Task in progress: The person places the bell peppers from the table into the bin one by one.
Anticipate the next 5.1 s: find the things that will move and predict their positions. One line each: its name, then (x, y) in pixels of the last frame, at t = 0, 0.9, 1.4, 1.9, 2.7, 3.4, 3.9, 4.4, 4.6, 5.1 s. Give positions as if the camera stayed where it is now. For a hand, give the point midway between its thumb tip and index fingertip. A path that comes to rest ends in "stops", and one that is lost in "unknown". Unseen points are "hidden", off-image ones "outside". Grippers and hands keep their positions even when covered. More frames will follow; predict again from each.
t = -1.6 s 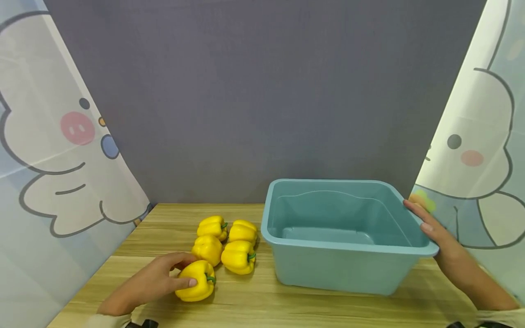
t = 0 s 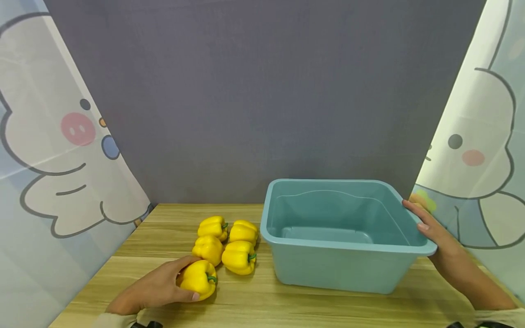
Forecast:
yellow bell pepper: (198, 281) (197, 275) (201, 270) (206, 257) (225, 238) (237, 225) (244, 214) (243, 205) (244, 201) (246, 201)
left hand: (198, 282) (195, 272) (199, 269) (205, 253) (224, 235) (234, 221) (241, 210) (239, 202) stops

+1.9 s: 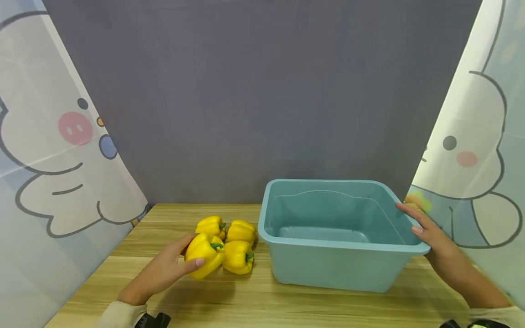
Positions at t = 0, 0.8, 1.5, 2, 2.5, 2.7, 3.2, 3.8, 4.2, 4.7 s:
yellow bell pepper: (204, 256) (223, 238) (235, 224) (242, 214) (241, 205) (242, 201) (244, 201) (249, 198) (254, 198) (261, 196)
left hand: (203, 252) (222, 234) (232, 220) (238, 209) (237, 201) (236, 199) (239, 198) (246, 195) (251, 195) (260, 195)

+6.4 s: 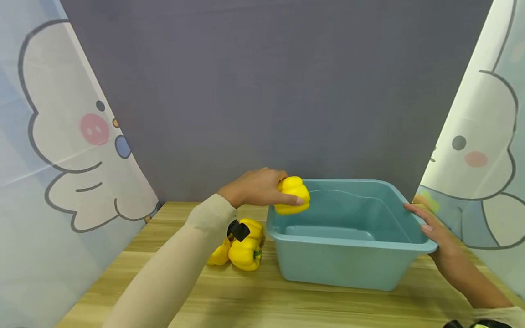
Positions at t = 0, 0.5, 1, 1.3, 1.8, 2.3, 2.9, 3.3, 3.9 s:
yellow bell pepper: (291, 196) (299, 197) (316, 195) (319, 195) (328, 195) (336, 195) (344, 190) (341, 190) (339, 196)
left hand: (293, 199) (302, 201) (318, 198) (322, 199) (331, 199) (340, 199) (348, 194) (344, 193) (341, 199)

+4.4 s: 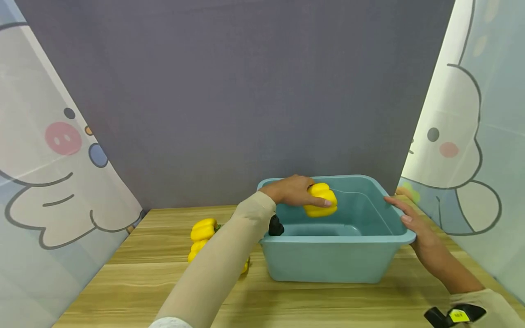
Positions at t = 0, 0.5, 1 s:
yellow bell pepper: (320, 200) (319, 231) (319, 231)
left hand: (322, 205) (324, 191) (316, 183)

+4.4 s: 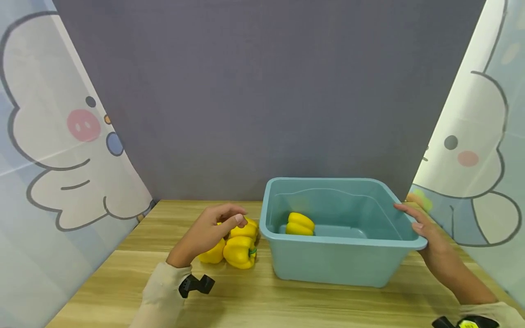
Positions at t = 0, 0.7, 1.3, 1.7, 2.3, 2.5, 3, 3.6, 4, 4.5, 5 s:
yellow bell pepper: (211, 252) (211, 252) (211, 252) (212, 247) (213, 248) (213, 248) (213, 248) (206, 248) (203, 240) (206, 229) (217, 224)
left hand: (242, 220) (218, 231) (206, 239) (204, 245) (208, 249) (209, 250) (211, 252) (203, 250) (197, 240) (202, 233) (216, 228)

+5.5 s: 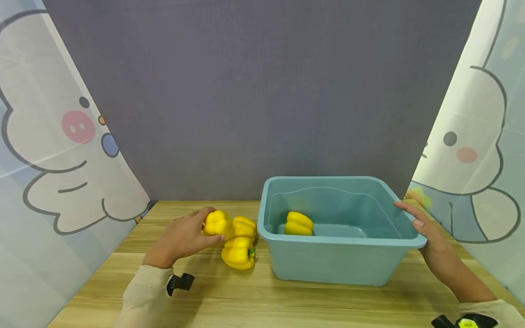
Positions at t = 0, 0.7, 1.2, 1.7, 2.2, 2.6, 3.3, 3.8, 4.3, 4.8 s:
yellow bell pepper: (218, 226) (219, 223) (224, 218) (232, 202) (236, 192) (243, 185) (267, 187) (279, 193) (291, 196) (302, 195)
left hand: (218, 228) (219, 225) (222, 221) (230, 206) (234, 195) (241, 187) (267, 189) (280, 195) (293, 200) (304, 200)

